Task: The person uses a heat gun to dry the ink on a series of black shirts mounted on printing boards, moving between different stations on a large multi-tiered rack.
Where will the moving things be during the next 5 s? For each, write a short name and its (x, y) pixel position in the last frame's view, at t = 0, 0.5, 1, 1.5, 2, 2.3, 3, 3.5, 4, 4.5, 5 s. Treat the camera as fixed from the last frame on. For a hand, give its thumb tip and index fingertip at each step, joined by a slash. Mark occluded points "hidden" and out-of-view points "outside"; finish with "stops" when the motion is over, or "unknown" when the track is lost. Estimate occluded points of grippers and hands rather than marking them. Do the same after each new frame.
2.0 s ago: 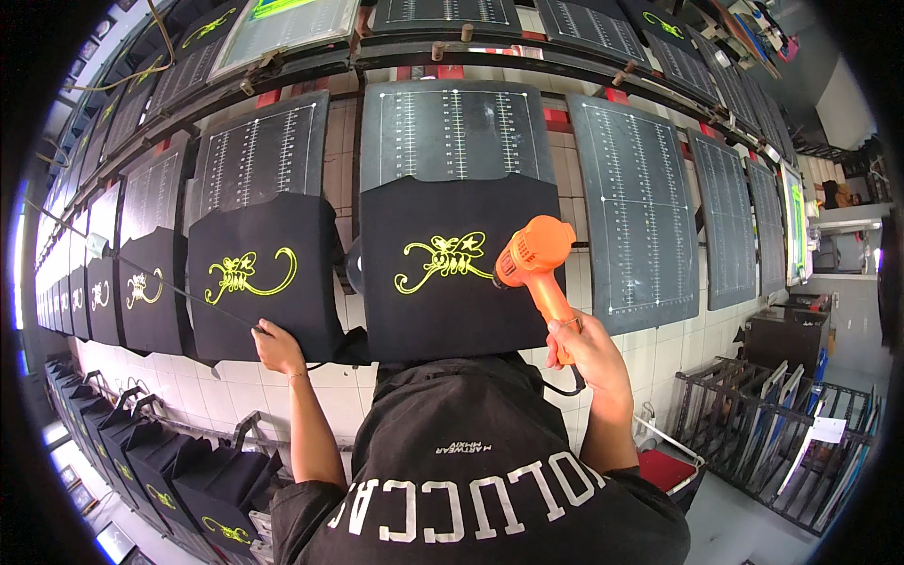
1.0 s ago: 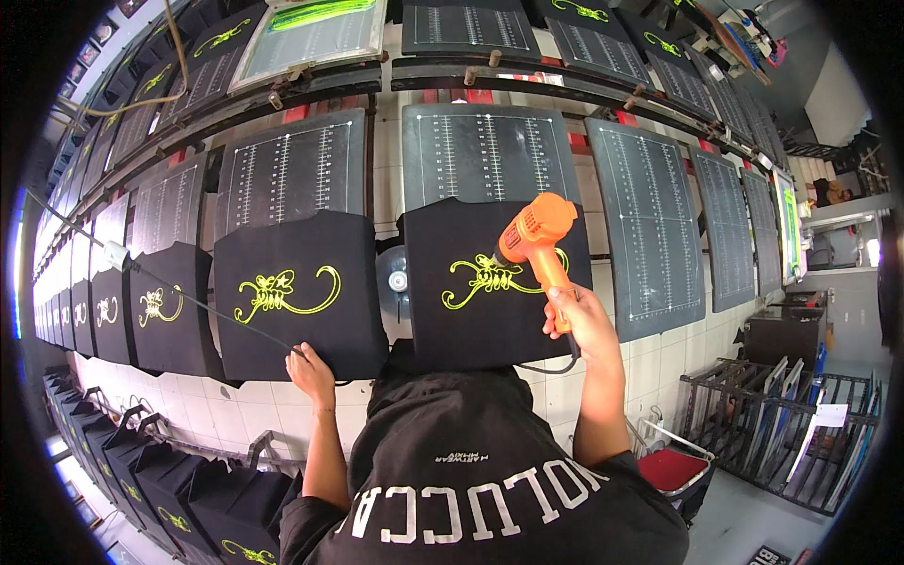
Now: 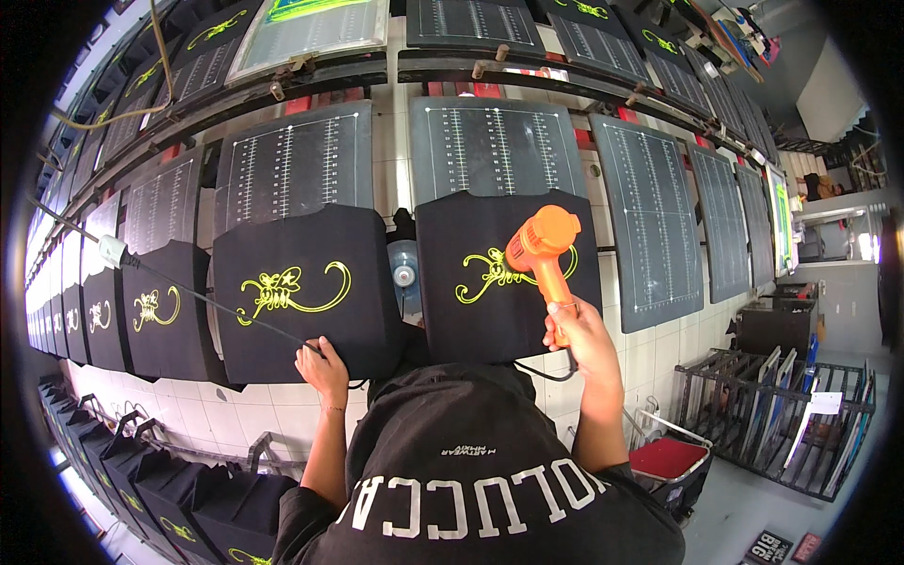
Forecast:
orange heat gun: (544, 250) (543, 269) (518, 250) (514, 248) (512, 282) (496, 287) (349, 275) (311, 260) (312, 255) (331, 274) (310, 305)
power cord with white socket: (113, 251) (111, 255) (112, 256) (112, 250) (113, 251) (112, 251) (104, 283) (111, 303) (104, 303) stops
left hand: (322, 339)/(321, 344) (322, 339)/(321, 343) (322, 339)/(323, 344) (321, 337)/(322, 344) (318, 335)/(319, 343) (313, 337)/(317, 344) (232, 393)/(244, 398) (188, 382)/(188, 375) (163, 357)/(162, 362) stops
right hand: (552, 303)/(549, 308) (555, 323)/(551, 327) (524, 306)/(522, 310) (523, 305)/(523, 310) (532, 338)/(529, 342) (521, 342)/(518, 346) (377, 327)/(380, 333) (316, 313)/(328, 320) (315, 306)/(325, 313) (335, 327)/(343, 335) (321, 362)/(329, 366)

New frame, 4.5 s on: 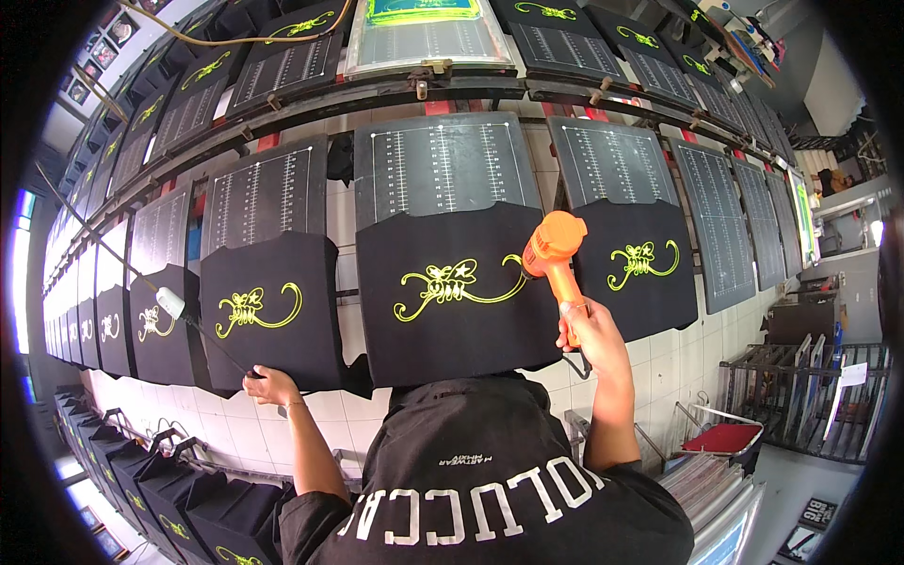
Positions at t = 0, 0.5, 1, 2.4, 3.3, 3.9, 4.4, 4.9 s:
orange heat gun: (555, 257) (538, 285) (494, 285) (475, 255) (443, 253) (481, 287) (454, 276) (425, 261)
power cord with white socket: (171, 302) (170, 303) (169, 305) (165, 308) (152, 313) (160, 304) stops
left hand: (255, 368)/(249, 375) (254, 368)/(249, 375) (255, 368)/(249, 375) (256, 369)/(251, 374) (246, 364)/(239, 362) (256, 354)/(251, 354) stops
right hand: (565, 303)/(561, 312) (557, 335)/(553, 341) (515, 336)/(512, 341) (499, 298)/(495, 308) (460, 294)/(459, 291) (489, 330)/(489, 320) (459, 326)/(460, 319) (434, 306)/(436, 300)

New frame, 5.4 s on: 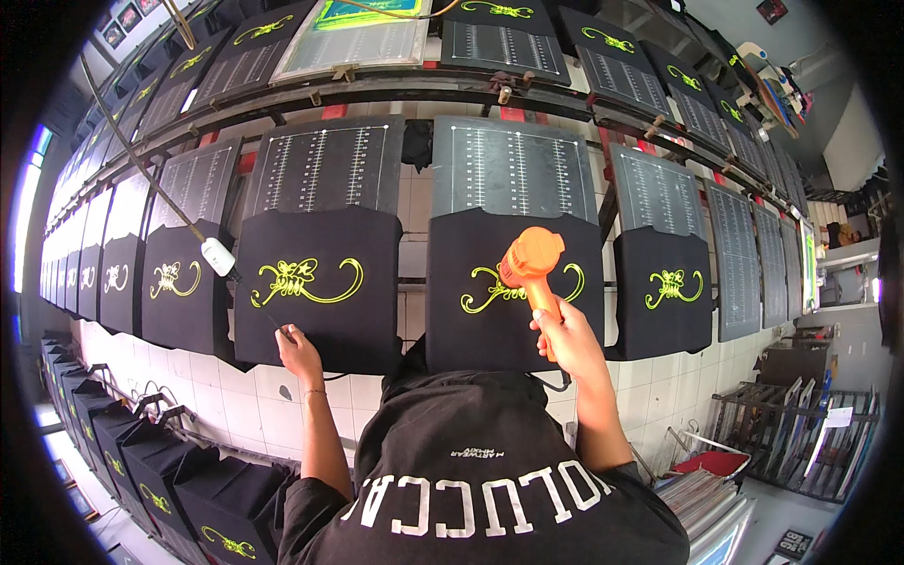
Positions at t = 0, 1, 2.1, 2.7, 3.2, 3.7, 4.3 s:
orange heat gun: (533, 268) (495, 291) (333, 252) (348, 266) (334, 251) (349, 263) (322, 292)
power cord with white socket: (218, 256) (221, 254) (146, 252) (144, 259) stops
left hand: (290, 327)/(292, 331) (286, 328)/(290, 331) (182, 326)/(174, 319) (254, 255)/(247, 243) (252, 262)/(248, 245) (250, 262)/(247, 244) (247, 274)/(243, 254)
right hand: (536, 313)/(532, 309) (512, 334)/(504, 325) (329, 297)/(340, 294) (341, 312)/(349, 304) (331, 293)/(339, 289) (343, 306)/(353, 302) (320, 336)/(328, 333)

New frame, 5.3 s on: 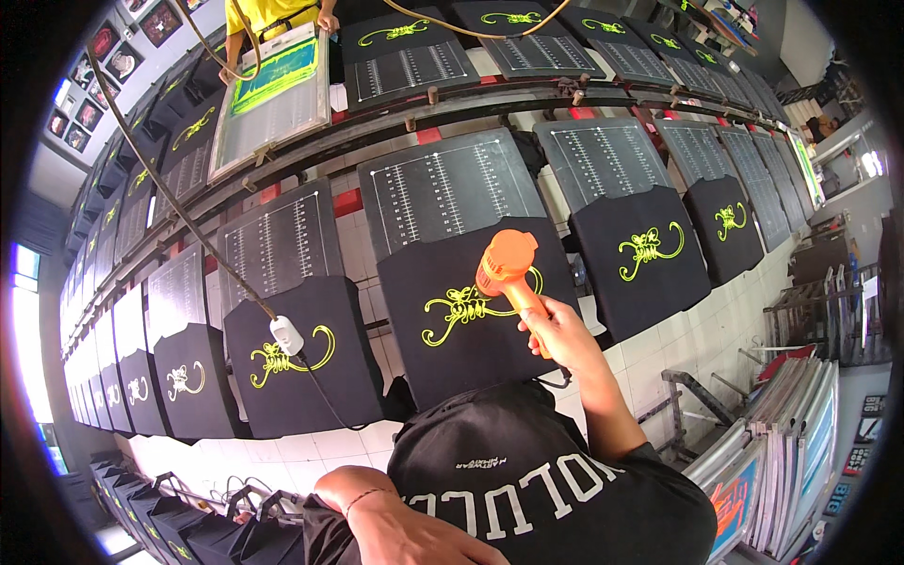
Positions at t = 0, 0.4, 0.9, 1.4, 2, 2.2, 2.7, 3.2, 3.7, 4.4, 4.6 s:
orange heat gun: (510, 274) (503, 267) (474, 281) (480, 274) (503, 298) (481, 302) (456, 303) (429, 294) (490, 294) (449, 327) (433, 333)
left hand: outside outside outside (378, 315)/(372, 307) (399, 319)/(389, 315) (398, 319)/(391, 315) (394, 319)/(394, 318) (393, 332)/(398, 327) (403, 356)/(410, 356) (397, 374)/(408, 371) (397, 375)/(405, 368)
right hand: (522, 313)/(516, 308) (518, 306)/(513, 306) (493, 317)/(488, 312) (500, 312)/(496, 310) (522, 337)/(515, 327) (505, 339)/(502, 334) (485, 339)/(479, 334) (457, 329)/(455, 326) (515, 329)/(509, 325) (483, 359)/(480, 358) (469, 362)/(468, 361)

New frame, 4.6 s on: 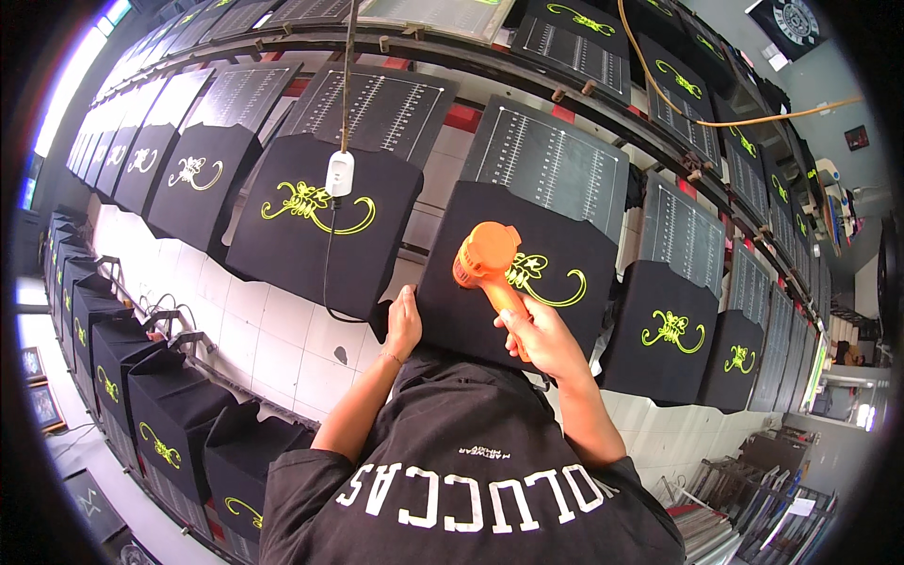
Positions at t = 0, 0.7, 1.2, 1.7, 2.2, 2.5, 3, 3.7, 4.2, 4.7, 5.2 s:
orange heat gun: (489, 267) (499, 273) (343, 214) (354, 171) (354, 176) (363, 180) (355, 198) (314, 207) (303, 186) (319, 173) (307, 158)
power cord with white socket: (339, 174) (339, 174) (132, 211) (130, 155) (177, 128) (192, 105) (195, 88) stops
left hand: (407, 289)/(415, 289) (305, 268)/(287, 247) (154, 256)/(153, 260) (132, 200)/(132, 198) (163, 175)/(163, 179) (165, 168)/(163, 165) (122, 184)/(122, 178) (166, 137)/(167, 125) (259, 202)/(262, 192) (269, 182)/(276, 179) unknown
right hand: (505, 312)/(499, 312) (507, 326)/(504, 305) (344, 261)/(348, 257) (336, 210)/(346, 213) (334, 213)/(345, 213) (342, 216)/(355, 216) (335, 240)/(346, 236) (296, 248)/(309, 245) (286, 224)/(299, 224) (298, 208)/(314, 206) (287, 195)/(301, 193)

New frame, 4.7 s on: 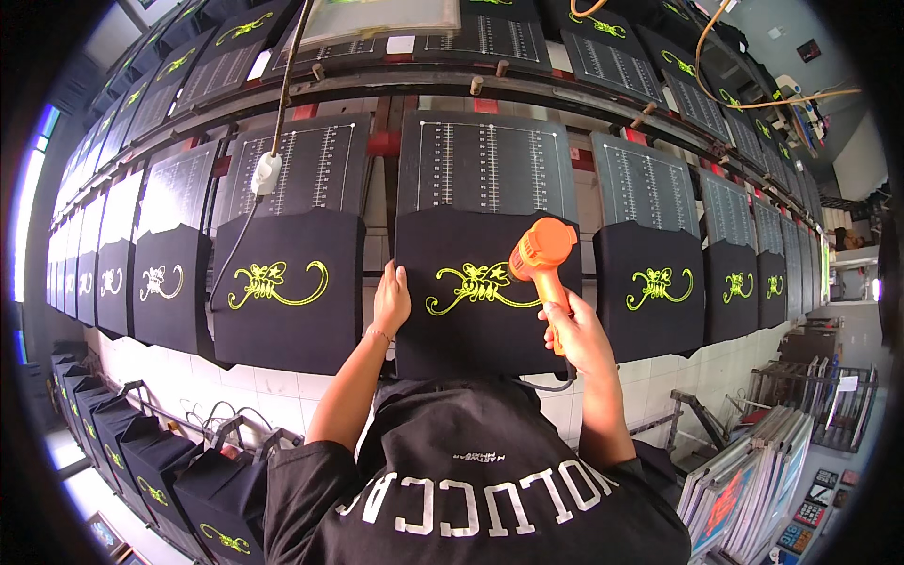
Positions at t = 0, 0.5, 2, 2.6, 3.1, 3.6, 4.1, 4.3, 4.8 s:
orange heat gun: (544, 261) (523, 248) (530, 290) (496, 284) (478, 275) (465, 255) (471, 260) (504, 279) (480, 286)
right hand: (547, 305)/(542, 294) (528, 294)/(523, 285) (538, 335)/(533, 321) (517, 329)/(508, 318) (497, 320)/(489, 309) (475, 302)/(473, 291) (478, 307)/(476, 294) (512, 322)/(507, 316) (492, 333)/(488, 318)

